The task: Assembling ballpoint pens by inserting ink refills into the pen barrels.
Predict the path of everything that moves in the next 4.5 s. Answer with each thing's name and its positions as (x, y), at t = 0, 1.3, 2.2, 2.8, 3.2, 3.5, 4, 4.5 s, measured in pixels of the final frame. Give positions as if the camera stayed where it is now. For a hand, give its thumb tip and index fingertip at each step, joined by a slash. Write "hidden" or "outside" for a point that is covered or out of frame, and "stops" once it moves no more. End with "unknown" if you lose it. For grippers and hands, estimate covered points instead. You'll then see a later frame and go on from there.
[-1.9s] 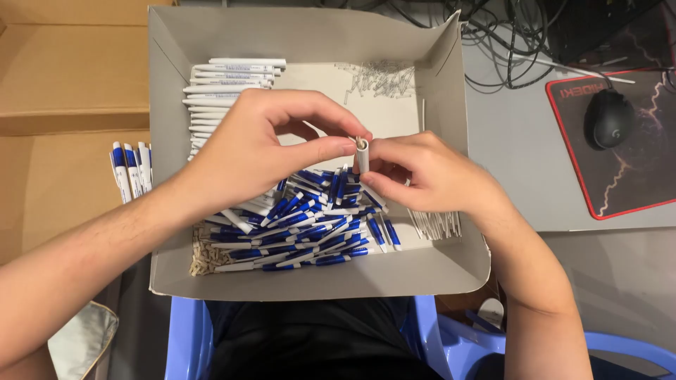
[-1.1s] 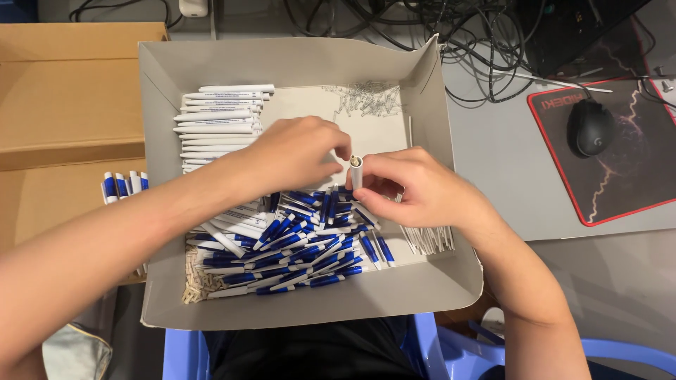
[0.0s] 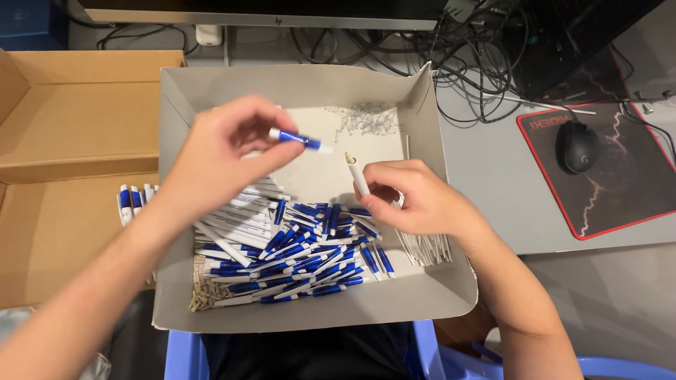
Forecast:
white pen barrel: (361, 184) (354, 200) (359, 197) (344, 226) (343, 216) (340, 221) stops
blue and white pen top: (299, 139) (297, 165) (306, 187) (299, 234) (292, 227) (291, 232) stops
small beige clicker piece: (350, 158) (325, 181) hidden hidden hidden hidden hidden hidden
left hand: (298, 150)/(296, 134) (287, 164)/(302, 145) (300, 195)/(306, 182) (282, 253)/(293, 231) (283, 238)/(291, 219) (292, 248)/(290, 218) (292, 245)/(293, 221) (294, 246)/(296, 224)
right hand: (364, 195)/(374, 204) (362, 207)/(368, 212) (368, 200)/(373, 210) (359, 228)/(327, 215) (358, 220)/(348, 212) (357, 222)/(343, 217) (359, 214)/(353, 217) (352, 224)/(347, 219)

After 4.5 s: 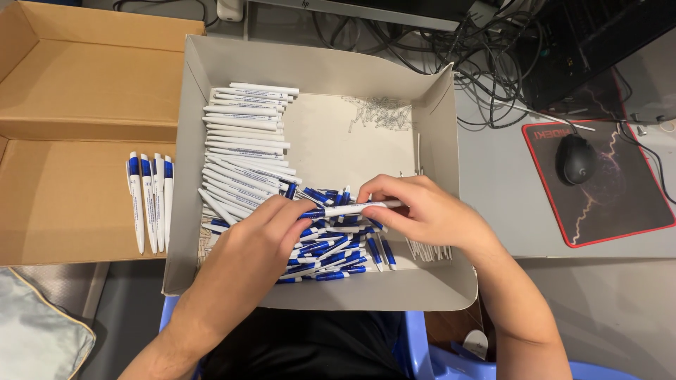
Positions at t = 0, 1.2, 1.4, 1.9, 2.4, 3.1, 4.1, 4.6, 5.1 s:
left hand: (310, 227)/(313, 206) (306, 229)/(315, 211) (306, 232)/(316, 216) (305, 232)/(318, 220) (304, 231)/(316, 220) (304, 231)/(316, 221) stops

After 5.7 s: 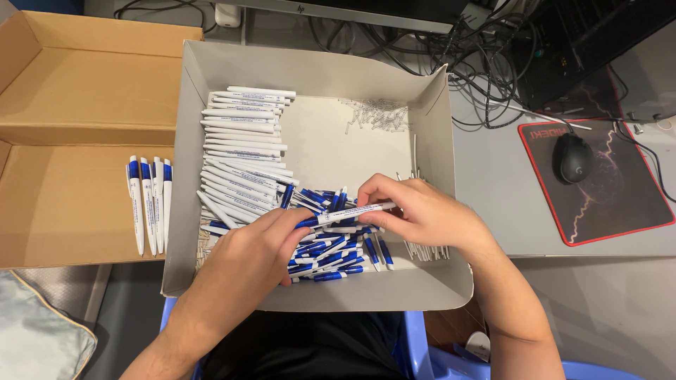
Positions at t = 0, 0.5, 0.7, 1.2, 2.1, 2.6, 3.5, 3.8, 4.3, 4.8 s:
white pen barrel: (356, 212) (356, 215) (355, 217) (355, 220) (145, 209) (55, 205) (129, 244) stops
blue and white pen top: (306, 222) (307, 224) (307, 224) (307, 227) (104, 180) (11, 159) hidden hidden hidden (123, 171)
right hand: (364, 216)/(365, 206) (364, 222)/(364, 212) (364, 219)/(367, 219) (365, 224)/(364, 226) (370, 209)/(369, 212) (392, 218)/(404, 219) (391, 206)/(403, 208) (395, 211)/(405, 211) (393, 207)/(398, 206) (389, 195)/(388, 199)

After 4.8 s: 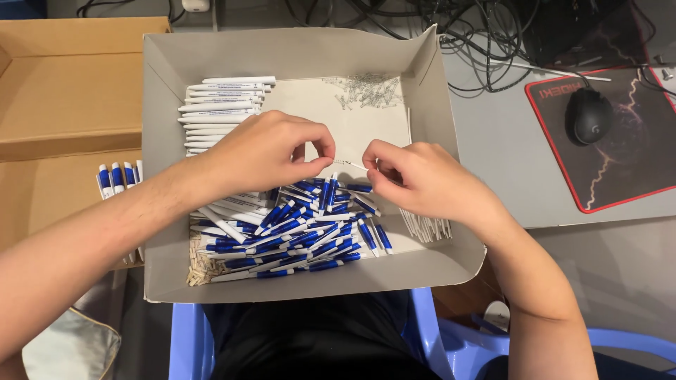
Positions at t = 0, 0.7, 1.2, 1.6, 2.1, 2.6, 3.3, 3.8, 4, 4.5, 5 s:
thin ink refill: (368, 169) (382, 170) (382, 163) (390, 165) (397, 151) (394, 149) (375, 169) (366, 143) hidden hidden hidden
small metal spring: (341, 161) (352, 166) (357, 158) (365, 162) (385, 149) (381, 146) hidden hidden hidden hidden hidden
white pen barrel: hidden hidden hidden hidden (253, 136) (265, 131) (314, 174) (324, 170) (330, 165) (326, 162) (347, 155)
left hand: (318, 161)/(325, 163) (349, 173)/(350, 159) (263, 150)/(262, 142) (253, 141)/(250, 136) (253, 142)/(261, 135) (281, 134)/(283, 124) (329, 179)/(323, 171) (326, 173)/(334, 161) (324, 172)/(332, 162) (327, 149)/(336, 130) (334, 165)/(338, 110)
right hand: (377, 174)/(376, 178) (368, 171)/(363, 166) (376, 167)/(373, 159) (386, 169)/(378, 162) (403, 155)/(395, 148) (395, 150)/(399, 150) (364, 173)/(359, 168) (370, 165)/(348, 143) (367, 161)/(344, 132) (351, 174)/(332, 154) (348, 173)/(339, 168)

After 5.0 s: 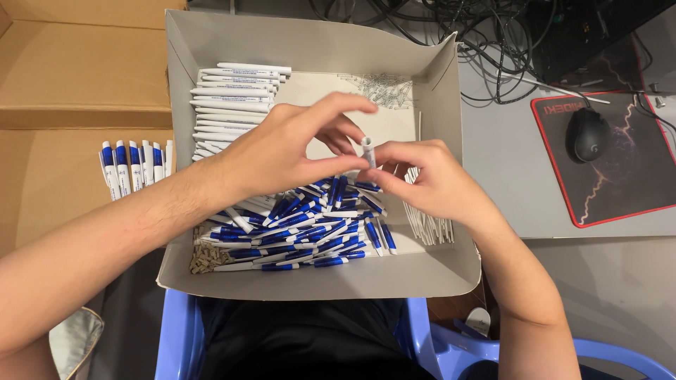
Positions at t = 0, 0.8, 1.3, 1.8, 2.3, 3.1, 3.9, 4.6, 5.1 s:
white pen barrel: (369, 155) (396, 154) (390, 168) (391, 153) (366, 170) (375, 167) (370, 181) stops
blue and white pen top: hidden hidden hidden (359, 194) (345, 125) (343, 151) (352, 164) stops
left hand: (360, 165)/(371, 110) (328, 195)/(343, 197) (333, 197)/(342, 198) (352, 197)/(364, 189) (346, 129)/(342, 107) (344, 152)/(344, 142) (188, 208)/(189, 225) (179, 214)/(196, 240) (177, 220)/(193, 248)
right hand: (369, 173)/(360, 168) (386, 160)/(373, 153) (380, 165)/(369, 160) (384, 158)/(371, 152) (368, 182)/(360, 185) (374, 178)/(360, 178) (369, 190)/(356, 187) stops

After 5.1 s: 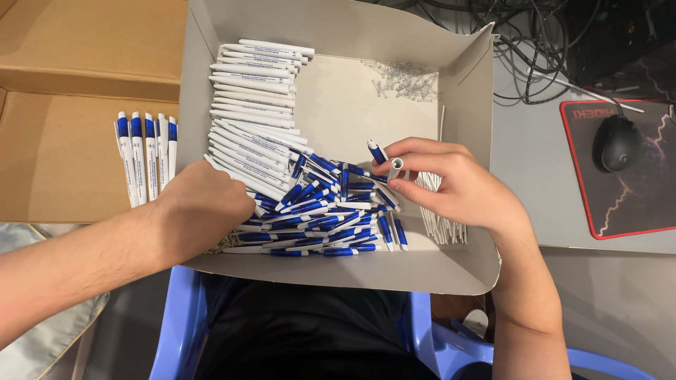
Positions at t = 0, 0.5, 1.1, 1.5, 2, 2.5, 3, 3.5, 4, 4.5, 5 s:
blue and white pen top: (377, 153) (376, 153) (377, 152) (384, 158) (376, 151) (377, 150) (377, 150) (380, 153) (383, 152) (368, 156) (331, 137)
small beige clicker piece: hidden hidden hidden (383, 161) (406, 161) (405, 162) (407, 159) (405, 165) (407, 165) (403, 155) (367, 153)
left hand: (191, 197)/(205, 226) (204, 207)/(210, 228) (260, 172)/(257, 174) (374, 164)/(375, 165) (404, 164)/(406, 165) (403, 163)/(404, 166) (400, 160)/(406, 168) (405, 173)/(412, 168) (377, 172)/(385, 139) (352, 159)/(365, 150) (319, 143)/(340, 132)
right hand: (394, 181)/(382, 180) (392, 182)/(394, 190) (394, 181)/(402, 191) (395, 183)/(388, 184) (396, 184)/(384, 179) (396, 183)/(384, 177) (396, 183)/(386, 180) (399, 180)/(392, 182) (398, 178)/(385, 178) (403, 177)/(392, 183) (397, 167)/(383, 173)

